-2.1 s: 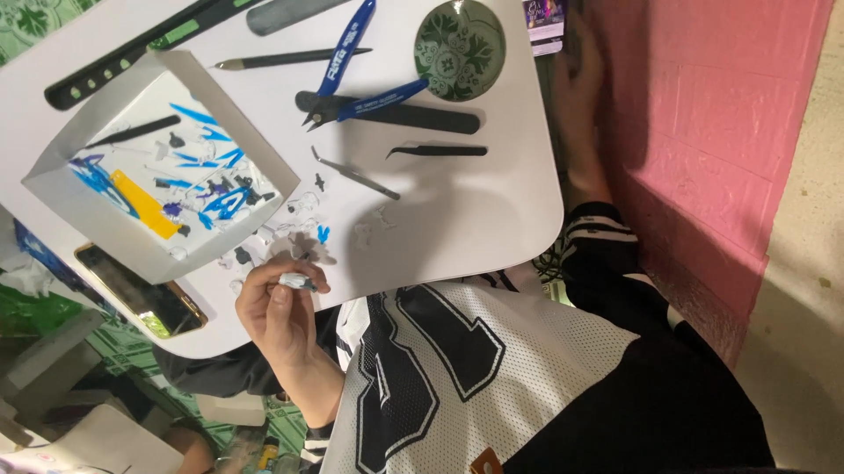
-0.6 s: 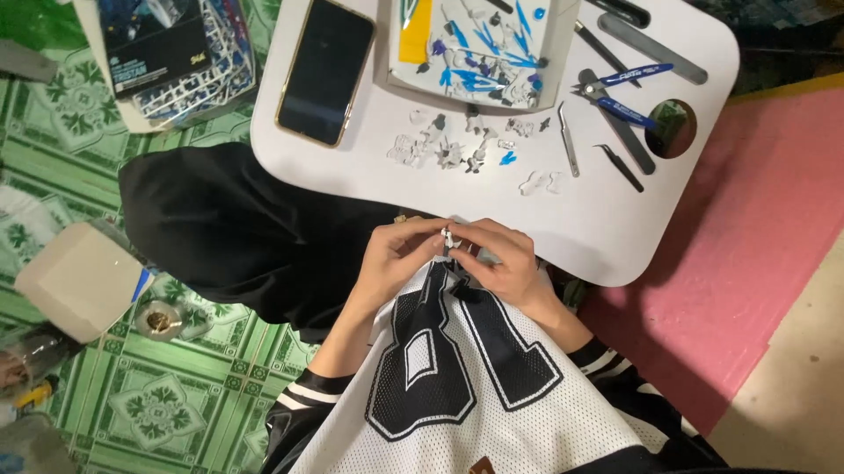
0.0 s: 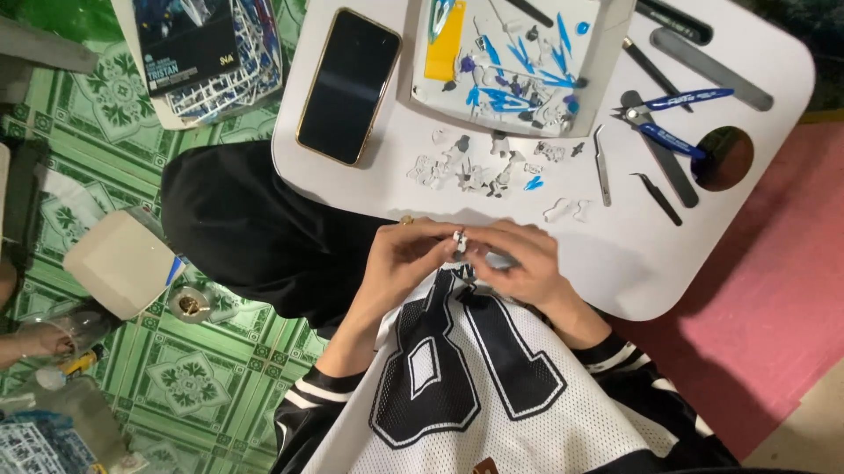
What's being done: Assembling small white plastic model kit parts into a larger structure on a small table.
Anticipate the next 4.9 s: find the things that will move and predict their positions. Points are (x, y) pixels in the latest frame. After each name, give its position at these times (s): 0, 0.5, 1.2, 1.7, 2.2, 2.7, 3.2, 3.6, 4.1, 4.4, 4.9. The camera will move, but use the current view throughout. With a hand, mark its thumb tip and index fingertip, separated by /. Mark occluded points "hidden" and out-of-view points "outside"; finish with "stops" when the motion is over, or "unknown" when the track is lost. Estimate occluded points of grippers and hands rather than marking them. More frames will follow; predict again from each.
small gray and white model assembly: (459, 242) (464, 212) (424, 201) (434, 208) (449, 183) (447, 171) (465, 176) (464, 171) stops
small white armor piece: hidden (469, 213) (678, 201) (541, 342) (498, 152) (485, 154) (478, 173) (468, 167) (466, 167) stops
left hand: (462, 245)/(469, 227) (463, 220)/(465, 202) (418, 200)/(422, 188) (423, 207)/(436, 190) (439, 187)/(444, 167) (444, 178)/(442, 150) (457, 187)/(460, 151) (458, 180)/(457, 148) (453, 181)/(455, 149) (455, 181)/(453, 149) (451, 173)/(457, 144)
right hand: (470, 248)/(464, 227) (465, 221)/(465, 196) (678, 192)/(641, 236) (533, 347)/(579, 333) (486, 168)/(489, 131) (477, 180)/(477, 130) (478, 189)/(478, 152) (469, 188)/(469, 149) (470, 192)/(470, 147) (466, 183)/(467, 149) (467, 180)/(471, 144)

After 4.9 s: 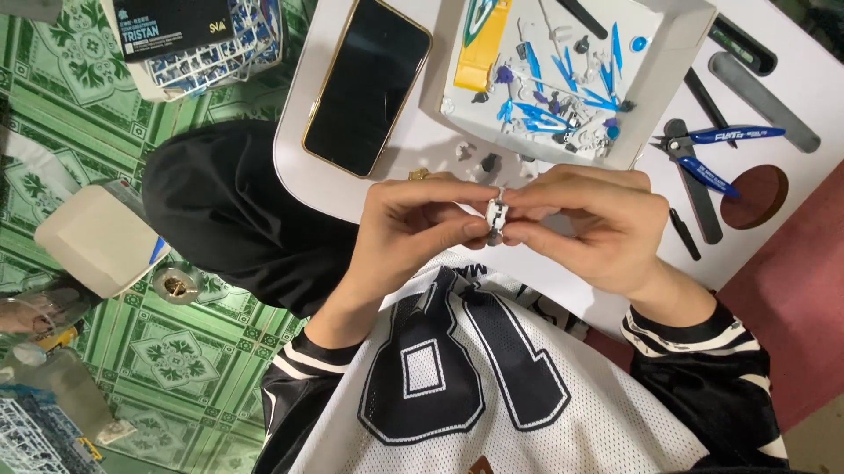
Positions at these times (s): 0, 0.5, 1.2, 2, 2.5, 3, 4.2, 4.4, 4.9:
small gray and white model assembly: (496, 219) (502, 239) (490, 254) (468, 231) stops
small white armor piece: (497, 213) (506, 237) (488, 248) hidden hidden hidden hidden hidden hidden
blue and white wing-shaped model piece: (539, 118) (539, 118) (539, 118) (539, 118) hidden hidden (567, 71) (572, 74) (557, 80)
left hand: (486, 226)/(495, 193) (488, 242)/(502, 208) (480, 266)/(483, 238) (464, 240)/(464, 221) stops
right hand: (502, 231)/(511, 194) (505, 253)/(515, 217) (501, 251)/(502, 237) (594, 85)/(576, 76) (538, 103)/(542, 101) (507, 123)/(510, 121) (603, 63)/(590, 69) (596, 75)/(587, 75) (576, 147)/(609, 146)

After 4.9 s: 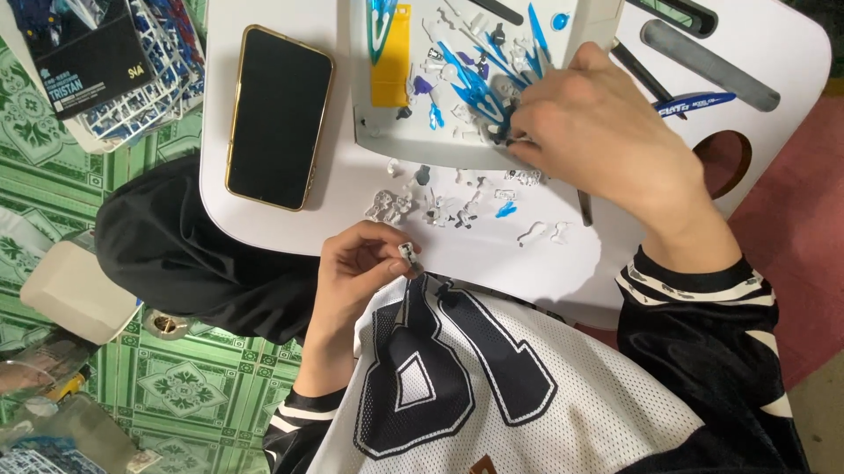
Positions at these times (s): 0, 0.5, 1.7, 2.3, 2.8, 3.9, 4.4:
right hand: (517, 149)/(549, 143) (523, 116)/(530, 113) (579, 43)/(558, 49) (586, 40)/(571, 18) (583, 78)/(576, 63) (540, 98)/(555, 106) (520, 103)/(525, 92)

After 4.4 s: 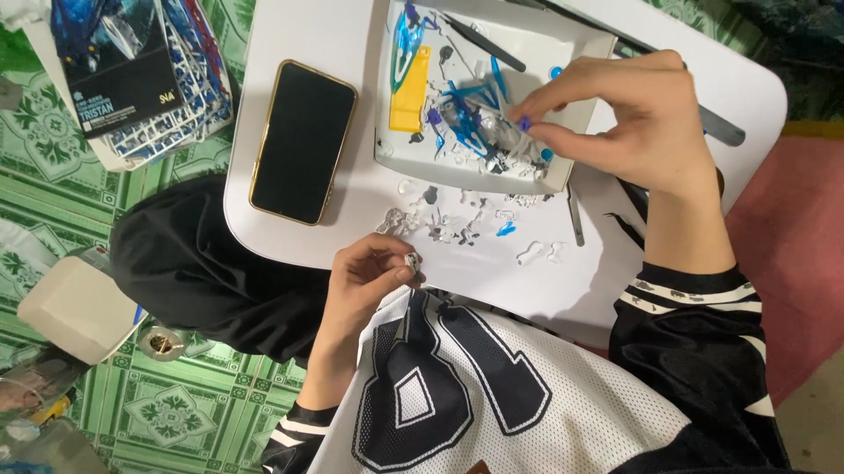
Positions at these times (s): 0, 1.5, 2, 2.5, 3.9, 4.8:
small gray and white model assembly: (413, 263) (413, 265) (414, 267) (415, 266) (384, 304) (474, 286)
straight black tweezers: (485, 45) (485, 45) (475, 40) (470, 92) stops
left hand: (413, 272)/(411, 255) (408, 271)/(413, 251) (411, 272)/(414, 254) (411, 271)/(413, 254) (378, 312)/(384, 282) (479, 302)/(483, 264)
right hand: (523, 125)/(527, 116) (507, 110)/(496, 96) (501, 85)/(490, 54) (549, 54)/(530, 36) (488, 59)/(471, 60) (546, 246)/(534, 228)

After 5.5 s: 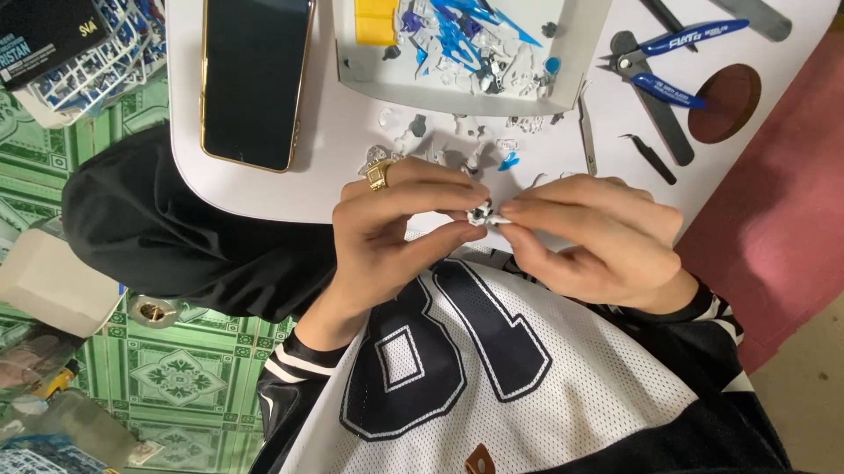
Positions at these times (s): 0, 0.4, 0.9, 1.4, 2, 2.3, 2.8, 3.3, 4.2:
small gray and white model assembly: (480, 213) (478, 207) (467, 207) (438, 211) (454, 215) (463, 217) (474, 223) (475, 232) (489, 211)
small pointed white model piece: (500, 220) (498, 207) (496, 203) hidden hidden hidden hidden hidden hidden
left hand: (485, 231)/(479, 202) (485, 223)/(479, 200) (474, 220)/(465, 196) (439, 227)/(430, 202) (455, 230)/(449, 204) (471, 227)/(459, 205) (476, 239)/(461, 223) (475, 244)/(467, 229) (491, 220)/(491, 189)
right hand: (500, 224)/(509, 206) (495, 207)/(508, 197) (509, 206)/(505, 199) (564, 2)/(600, 33) (462, 226)/(454, 204) (468, 226)/(472, 214) (470, 236)/(469, 213) (468, 247)/(470, 230) (503, 196)/(493, 231)

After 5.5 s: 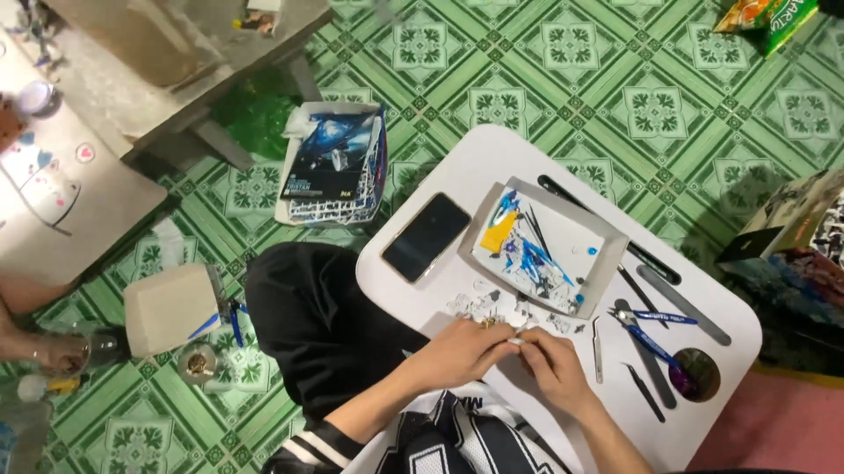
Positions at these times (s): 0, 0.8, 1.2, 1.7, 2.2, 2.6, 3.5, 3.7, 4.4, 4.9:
small gray and white model assembly: (514, 342) hidden hidden (501, 342) (528, 331) (498, 347) (470, 335) (466, 319) (458, 279) (459, 276)
left hand: (515, 346)/(503, 350) (496, 347)/(490, 363) (412, 356)/(422, 360) (396, 333)/(391, 309) (523, 336)/(522, 329) (501, 347)/(485, 355) (467, 338)/(468, 333) (450, 301)/(454, 291) (451, 288)/(450, 276) (458, 302)/(456, 291)
right hand: (523, 343)/(516, 351) (513, 345)/(503, 345) (521, 329)/(523, 320) (500, 348)/(501, 338) (529, 336)/(520, 333) (502, 347)/(492, 344) (483, 353)/(474, 334) (485, 350)/(473, 330) (481, 354)/(474, 351) (480, 354)/(472, 350)

